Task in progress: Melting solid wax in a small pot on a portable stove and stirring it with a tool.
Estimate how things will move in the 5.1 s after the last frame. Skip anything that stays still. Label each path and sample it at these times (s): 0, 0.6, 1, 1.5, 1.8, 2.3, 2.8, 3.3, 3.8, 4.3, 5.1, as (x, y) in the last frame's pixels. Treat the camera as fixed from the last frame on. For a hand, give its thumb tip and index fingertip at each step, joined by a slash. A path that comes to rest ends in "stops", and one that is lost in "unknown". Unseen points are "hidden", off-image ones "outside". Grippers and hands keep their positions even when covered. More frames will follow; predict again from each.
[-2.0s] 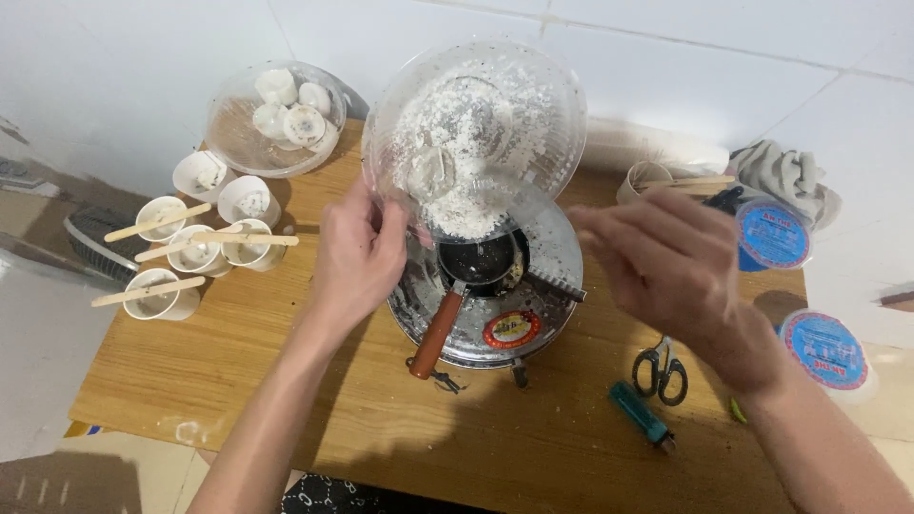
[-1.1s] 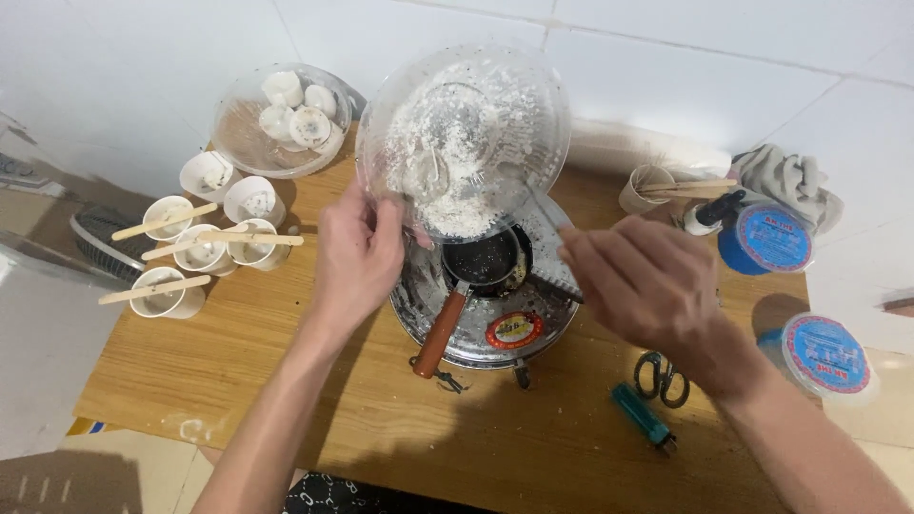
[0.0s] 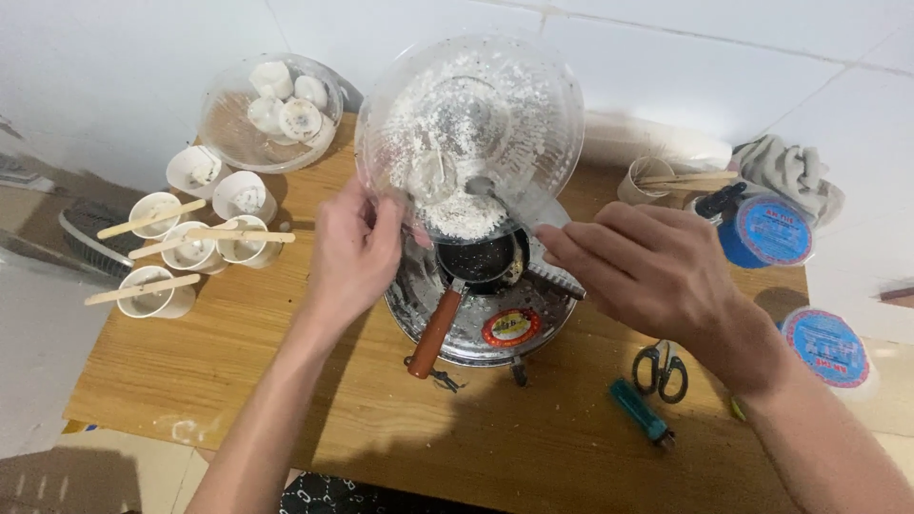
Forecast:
small metal spoon: (508, 211) (477, 235) (461, 209) (506, 206) (501, 223) (500, 235) (508, 215) (478, 190) (516, 213) (521, 214) (479, 250)
left hand: (390, 205)/(411, 221) (398, 203)/(414, 229) (409, 204)/(424, 226) (402, 200)/(422, 218) (398, 198)/(415, 219) (399, 203)/(418, 210) (395, 201)/(416, 206) (408, 191)/(418, 217) (392, 199)/(415, 201) (397, 199)/(416, 207) (398, 198)/(412, 210)
right hand: (555, 247)/(549, 237) (523, 276)/(515, 270) (518, 245)/(506, 241) (555, 249)/(543, 241) (554, 252)/(546, 253) (565, 265)/(546, 251) (555, 247)/(551, 237) (525, 219)/(523, 211) (564, 245)/(557, 230) (575, 242)/(567, 228) (535, 291)/(514, 277)

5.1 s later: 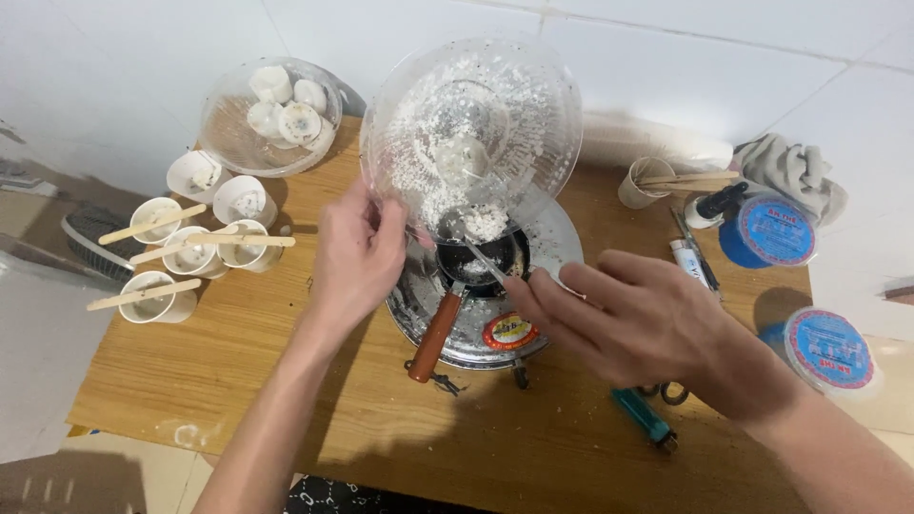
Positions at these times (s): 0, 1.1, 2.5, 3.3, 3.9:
small metal spoon: (478, 254) (516, 242) (488, 218) (505, 227) (526, 221)
right hand: (535, 295)/(514, 281) (584, 276)/(561, 259) (538, 259)/(527, 244) (554, 263)/(543, 243) (572, 255)/(566, 240)

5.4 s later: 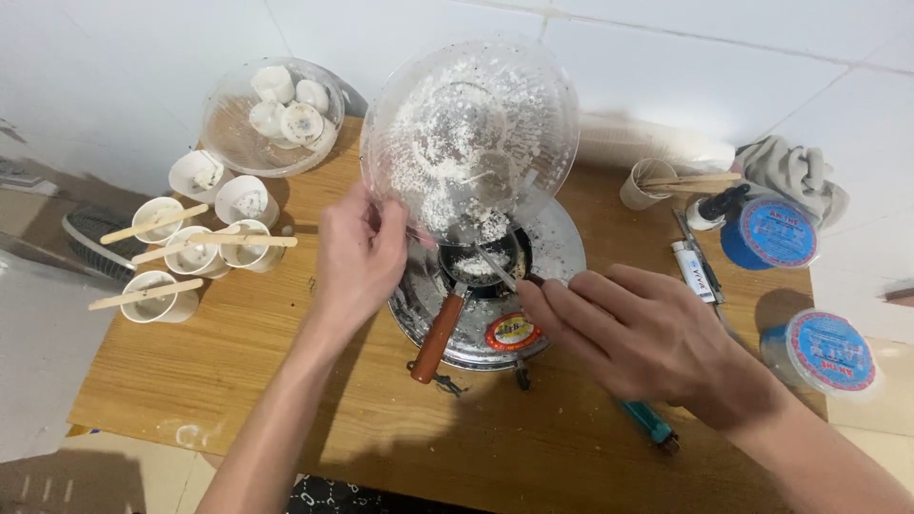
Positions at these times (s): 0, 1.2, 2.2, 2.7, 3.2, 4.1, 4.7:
clear plastic dish with wax flakes: (470, 141) (469, 140) (472, 140) (478, 147) (477, 142) (474, 139) (454, 131)
small metal spoon: (490, 260) (543, 234) (531, 275) (517, 247) (546, 236) (542, 250) (572, 245)
left hand: (397, 206)/(417, 203) (396, 205)/(417, 209) (399, 206)/(416, 214) (402, 215)/(421, 232) (400, 214)/(410, 234) (402, 210)/(420, 233) (402, 198)/(413, 215)
right hand: (557, 304)/(527, 284) (595, 283)/(589, 264) (555, 304)/(551, 290) (549, 269)/(543, 263) (583, 274)/(578, 269) (580, 276)/(572, 272) (638, 282)/(620, 286)

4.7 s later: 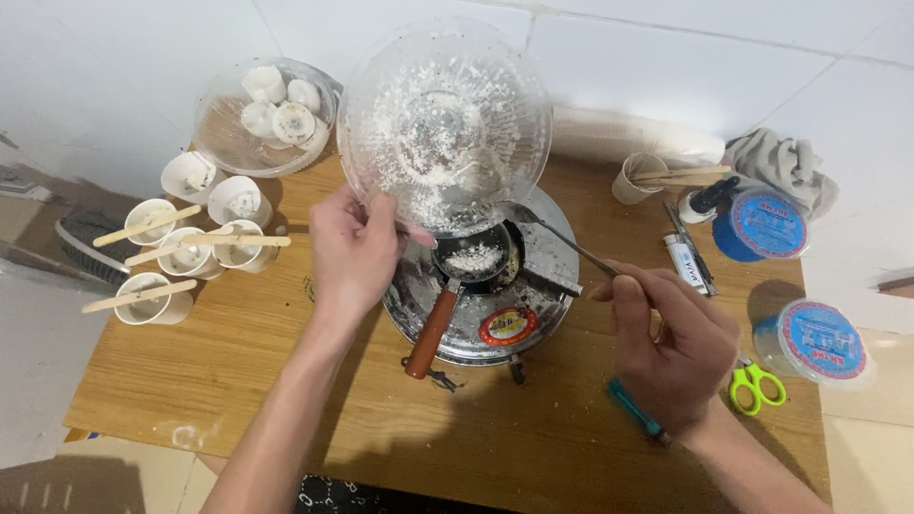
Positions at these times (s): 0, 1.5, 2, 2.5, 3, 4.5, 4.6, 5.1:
clear plastic dish with wax flakes: (444, 127) (680, 222) (685, 282) (665, 291) stops
small metal spoon: (563, 238) (550, 297) (540, 298) (562, 269) hidden (513, 274) (501, 268) (496, 258)
left hand: (394, 195)/(405, 212) (590, 216)/(589, 221) (635, 200)/(641, 214) (666, 166)/(590, 203) (780, 240)/(761, 246) (405, 345)/(363, 290) (425, 388)/(364, 321) (443, 375)/(404, 351)
right hand: (628, 273)/(611, 279) (575, 323)/(569, 308) (569, 323)/(561, 312) (586, 277)/(578, 276) (568, 299)/(569, 292) (536, 277)/(537, 270) (530, 268)/(534, 266) (530, 263)/(529, 257)

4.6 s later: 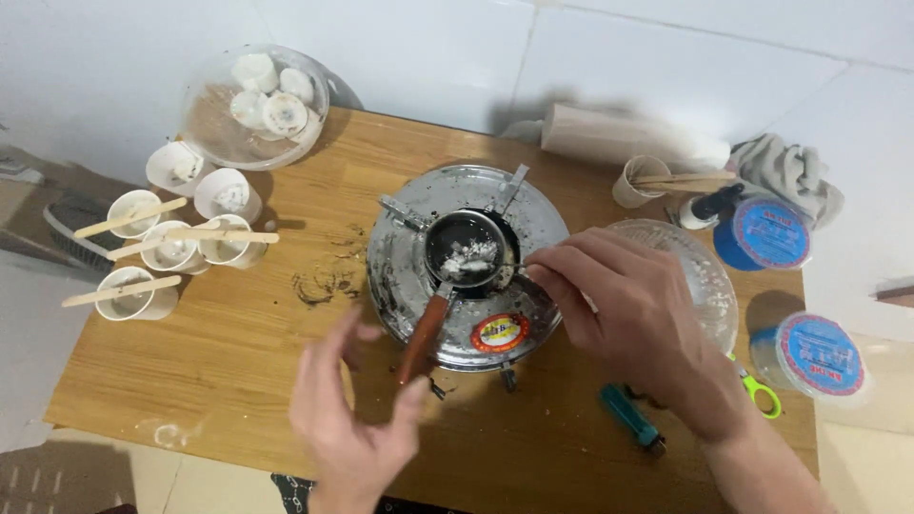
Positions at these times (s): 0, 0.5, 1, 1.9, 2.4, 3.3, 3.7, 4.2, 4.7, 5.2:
small metal spoon: (503, 266) (498, 256) (509, 244) (513, 251) (520, 241) (514, 259) (494, 265) (494, 264) (499, 266) (518, 248)
left hand: (419, 384)/(361, 313) (439, 370)/(401, 344) (432, 367)/(403, 342) (429, 369)/(402, 343) stops
right hand: (532, 267)/(537, 266) (533, 263)/(532, 257) (548, 251)/(544, 246) (545, 255)/(552, 252) (555, 241)/(559, 240) (546, 262)/(554, 261) (528, 280)/(527, 270) (529, 279)/(531, 268) (533, 271)/(539, 267) (541, 255)/(552, 254)

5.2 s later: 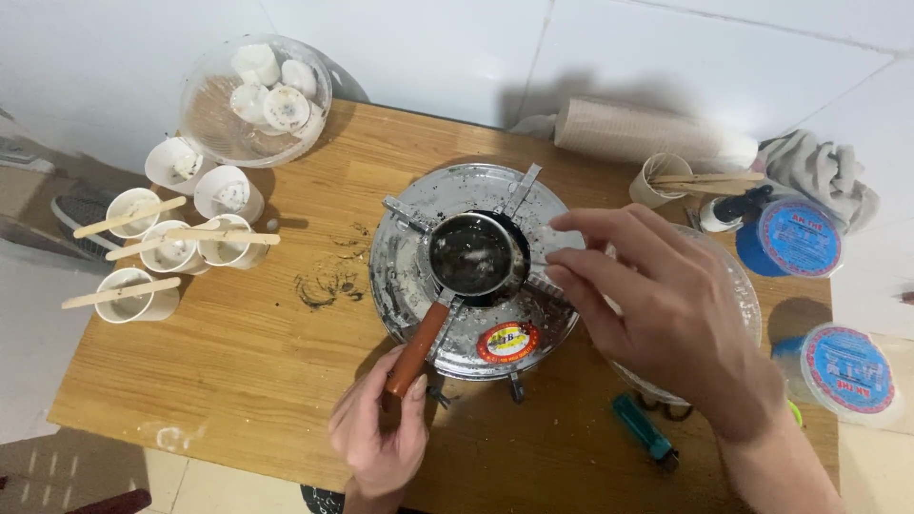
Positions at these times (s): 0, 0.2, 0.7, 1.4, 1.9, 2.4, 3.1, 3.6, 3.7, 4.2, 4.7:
small metal spoon: (520, 263) (500, 262) (499, 265) (527, 270) (531, 263) (521, 249) (514, 273) (523, 272) (519, 257) (527, 244) (529, 249)
right hand: (545, 270)/(557, 269) (525, 273)/(526, 268) (523, 282)/(529, 273) (556, 271)/(566, 267) (553, 270)/(574, 262) (546, 272)/(566, 256) (546, 281)/(559, 275) (547, 275)/(571, 270) (544, 267)/(564, 267) (566, 238)/(583, 252) (575, 227)/(567, 250)

